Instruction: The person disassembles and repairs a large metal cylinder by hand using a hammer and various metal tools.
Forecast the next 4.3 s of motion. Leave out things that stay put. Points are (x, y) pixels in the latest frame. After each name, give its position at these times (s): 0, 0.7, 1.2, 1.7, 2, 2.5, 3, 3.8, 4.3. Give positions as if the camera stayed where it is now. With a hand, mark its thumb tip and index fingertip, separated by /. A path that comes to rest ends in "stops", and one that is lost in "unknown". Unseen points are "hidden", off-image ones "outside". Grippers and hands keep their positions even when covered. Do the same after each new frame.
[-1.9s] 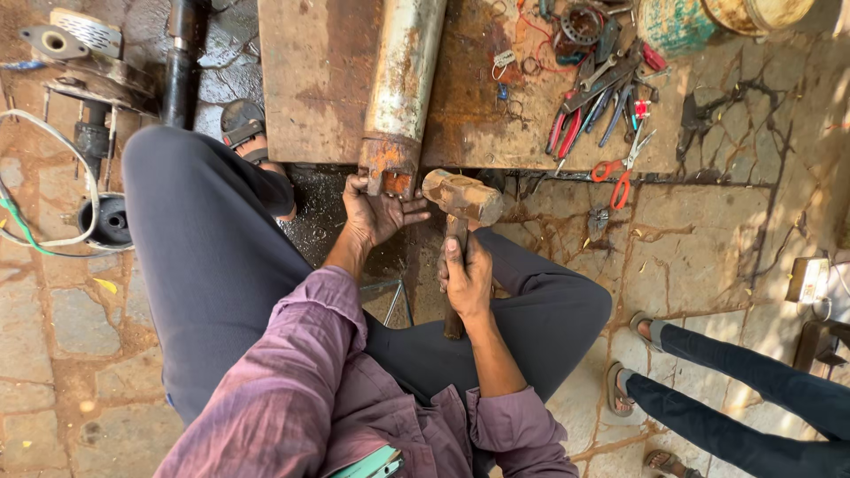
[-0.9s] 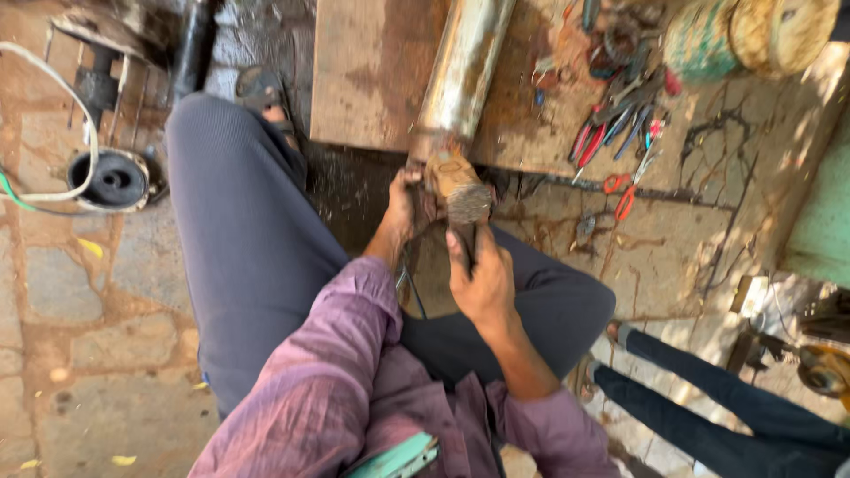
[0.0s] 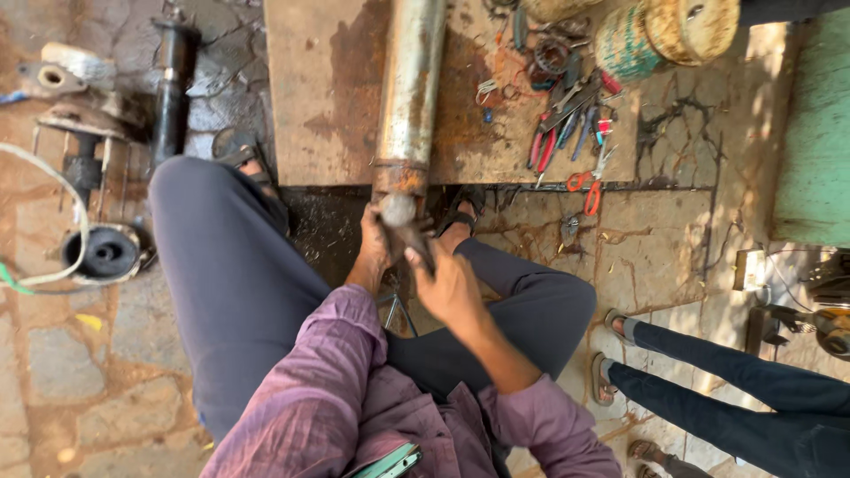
large steel cylinder with rusty end: (410, 86) (405, 87) (406, 88) (402, 95) (402, 95) (406, 106) (396, 111) (407, 99) (397, 100)
rusty sledge hammer: (406, 232) (417, 253) (408, 245) (405, 250) (399, 250) (466, 242) (443, 254) (438, 265) (518, 163)
left hand: (380, 205)/(414, 194) (369, 211)/(406, 206) (358, 206)/(406, 206) (363, 210)/(409, 213) (377, 209)/(411, 208) (387, 209)/(389, 214) (391, 211)/(387, 210) (384, 208)/(385, 206) (381, 219)/(380, 219)
right hand: (410, 252)/(422, 243) (412, 272)/(419, 256) (407, 268)/(414, 255) (400, 267)/(407, 256) (398, 273)/(407, 258) (477, 237)/(452, 250) (445, 248)/(428, 264) (440, 255)/(425, 270) (507, 178)/(524, 177)

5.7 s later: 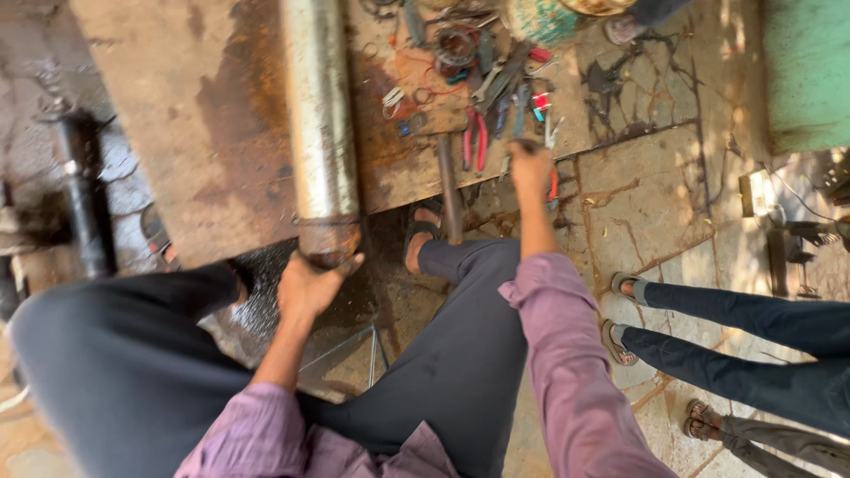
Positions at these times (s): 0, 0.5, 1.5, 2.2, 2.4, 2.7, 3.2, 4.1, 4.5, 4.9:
large steel cylinder with rusty end: (319, 117) (343, 124) (350, 128) (351, 125) (350, 129) (348, 130) (339, 139) (319, 115) stops
rusty sledge hammer: (445, 157) (445, 157) (445, 157) (445, 157) (445, 157) (445, 157) (445, 157) (445, 150) (457, 134) (492, 94)
thin teal and silver chisel: hidden (402, 216) (397, 211) (398, 210) (399, 210) (395, 217) (432, 202) (352, 121) (350, 115) (360, 125)
left hand: (361, 261)/(325, 251) (372, 247)/(320, 249) (372, 249)/(322, 247) (371, 248)/(321, 248) (371, 249)/(322, 248) (371, 248)/(320, 247) (367, 250)/(303, 244) (355, 134)/(367, 140) (362, 136)/(366, 138) (371, 151)/(363, 143)
right hand: (515, 139)/(519, 138) (403, 212)/(406, 205) (401, 210)/(401, 200) (400, 208)/(400, 198) (402, 207)/(401, 198) (395, 215)/(396, 204) (428, 195)/(426, 196) (441, 178)/(465, 184) (456, 164)/(457, 173) (469, 113)/(499, 111)

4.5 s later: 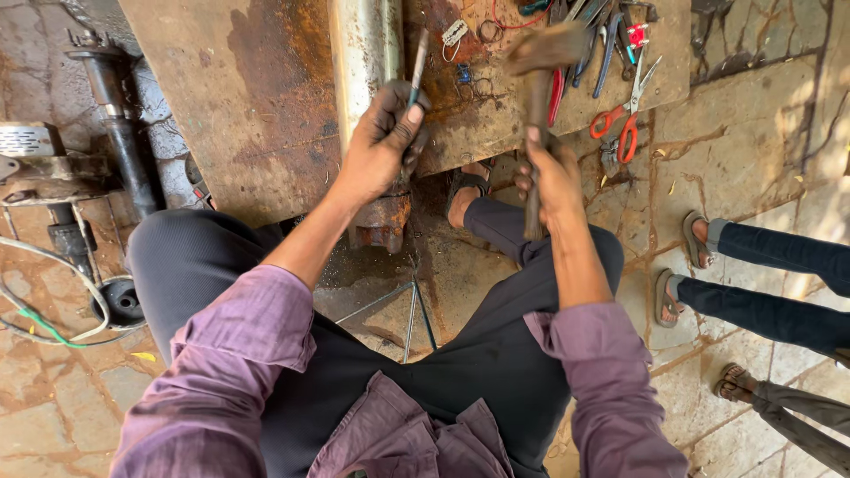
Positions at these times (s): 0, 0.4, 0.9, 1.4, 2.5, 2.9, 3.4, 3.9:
rusty sledge hammer: (538, 93) (599, 51) (524, 17) (510, 34) outside (513, 4) outside outside
thin teal and silver chisel: (413, 96) (426, 111) (427, 110) (420, 112) (421, 106) (424, 104) (424, 100) (416, 106)
left hand: (423, 110)/(428, 110) (433, 128)/(423, 115) (433, 123)/(412, 131) (429, 122)/(411, 128) (428, 121)/(406, 129) (428, 120)/(408, 129) (426, 120)/(407, 127) (423, 125)/(401, 133)
right hand: (532, 132)/(530, 139) (563, 76)/(602, 71) (546, 58)/outside (545, 63)/(522, 13) (545, 24)/(556, 3) (546, 30)/outside (541, 26)/outside (541, 9)/outside

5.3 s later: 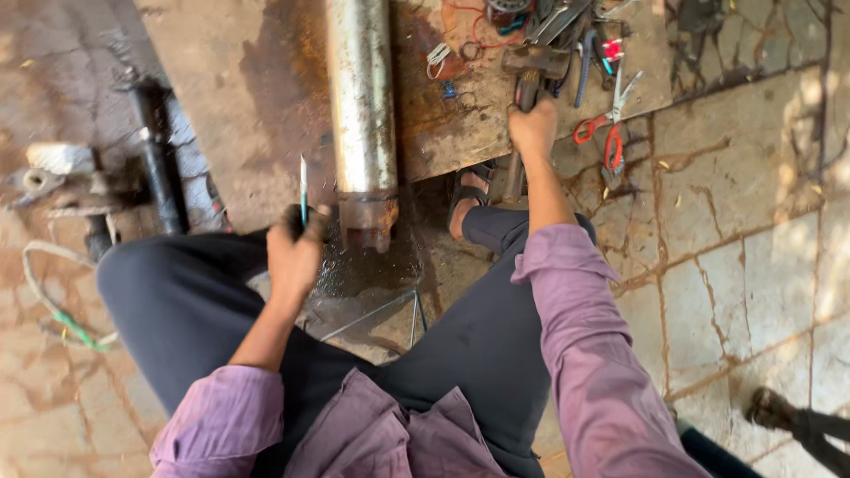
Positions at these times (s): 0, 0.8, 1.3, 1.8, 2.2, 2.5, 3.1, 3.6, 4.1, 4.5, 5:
large steel cylinder with rusty end: (361, 96) (369, 69) (334, 69) (326, 74) (285, 74) (291, 76) (298, 89) (298, 77) stops
rusty sledge hammer: (529, 93) (525, 96) (525, 96) (525, 96) (525, 96) (530, 91) (423, 261) (417, 272) (427, 267) (421, 277) (422, 268)
thin teal and silver chisel: (304, 207) (326, 221) (321, 209) (313, 143) (337, 114) (341, 110) (333, 110) (331, 110) (328, 115) (326, 119) (335, 90)
left hand: (327, 204)/(319, 207) (364, 239)/(339, 240) (344, 214)/(328, 219) (312, 128)/(320, 157) (344, 122)/(339, 136) (346, 118)/(342, 129) (340, 111)/(340, 121) (340, 110)/(335, 125) (330, 118)/(334, 132) (329, 122)/(332, 139) (342, 97)/(335, 132)
right hand: (514, 105)/(530, 107) (387, 216)/(381, 223) (372, 231)/(436, 206) (364, 226)/(427, 202) (462, 161)/(532, 153) (508, 130)/(524, 132) (444, 284)/(427, 314) (439, 287)/(421, 325) (449, 282)/(430, 321) (440, 287)/(422, 325) (442, 274)/(420, 310)

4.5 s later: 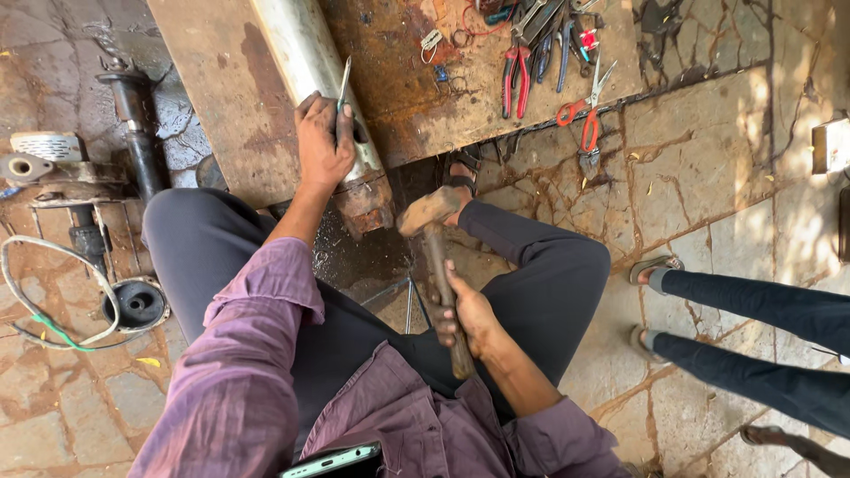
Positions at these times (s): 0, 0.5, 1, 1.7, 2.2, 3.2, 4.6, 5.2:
rusty sledge hammer: (436, 250) (434, 244) (466, 193) (495, 122) (457, 60) outside outside (430, 0)
thin teal and silver chisel: (340, 106) (348, 78) (376, 101) (362, 102) (373, 107) (381, 109) (384, 107) (388, 117)
left hand: (344, 107)/(345, 126) (356, 84)/(348, 119) (391, 108)/(366, 128) (376, 101)/(364, 125) (385, 105)/(372, 129) (393, 112)/(377, 130) (391, 120)/(378, 134) (395, 129)/(382, 138)
right hand: (453, 262)/(437, 300) (452, 252)/(432, 287) (461, 234)/(452, 246) (462, 165)/(475, 167) (433, 117)/(450, 103) (438, 21)/(441, 2) outside (436, 18)/outside

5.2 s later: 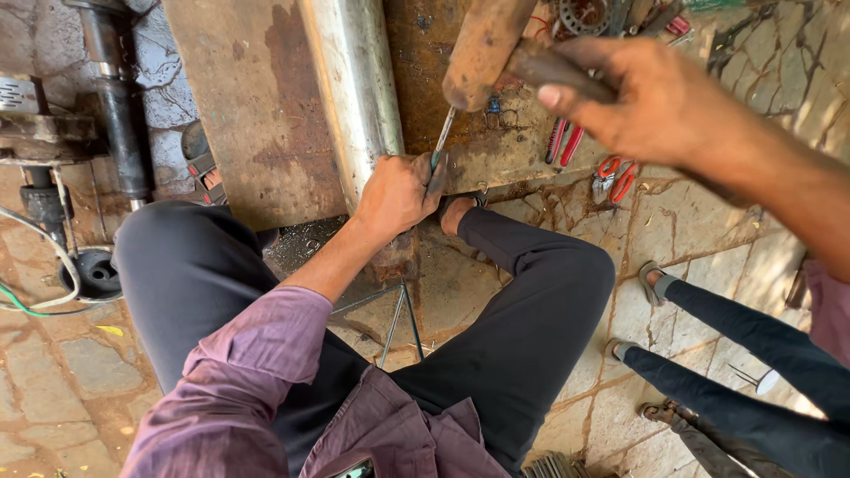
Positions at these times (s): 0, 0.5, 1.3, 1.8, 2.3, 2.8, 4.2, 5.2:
rusty sledge hammer: (545, 66) (616, 73) (532, 78) (605, 76) (542, 151) (512, 183) (562, 181) (515, 173)
thin teal and silver chisel: (437, 153) (432, 156) (431, 156) (429, 159) (423, 142) (429, 137) (552, 111) (552, 111)
long flat steel chisel: hidden hidden hidden hidden hidden hidden (415, 257) (327, 240)
left hand: (442, 168)/(425, 175) (438, 166)/(422, 174) (440, 171)/(424, 177) (435, 172)/(418, 181) (437, 151)/(421, 168) (454, 135)/(432, 145) (429, 340)/(429, 303) (373, 276)/(368, 255)
right hand: (547, 94)/(557, 53) (573, 29)/(587, 62) (541, 95)/(542, 59) (561, 44)/(572, 67) (519, 165)/(520, 162) (513, 167)/(504, 167) (574, 160)/(563, 176) (512, 144)/(509, 145)

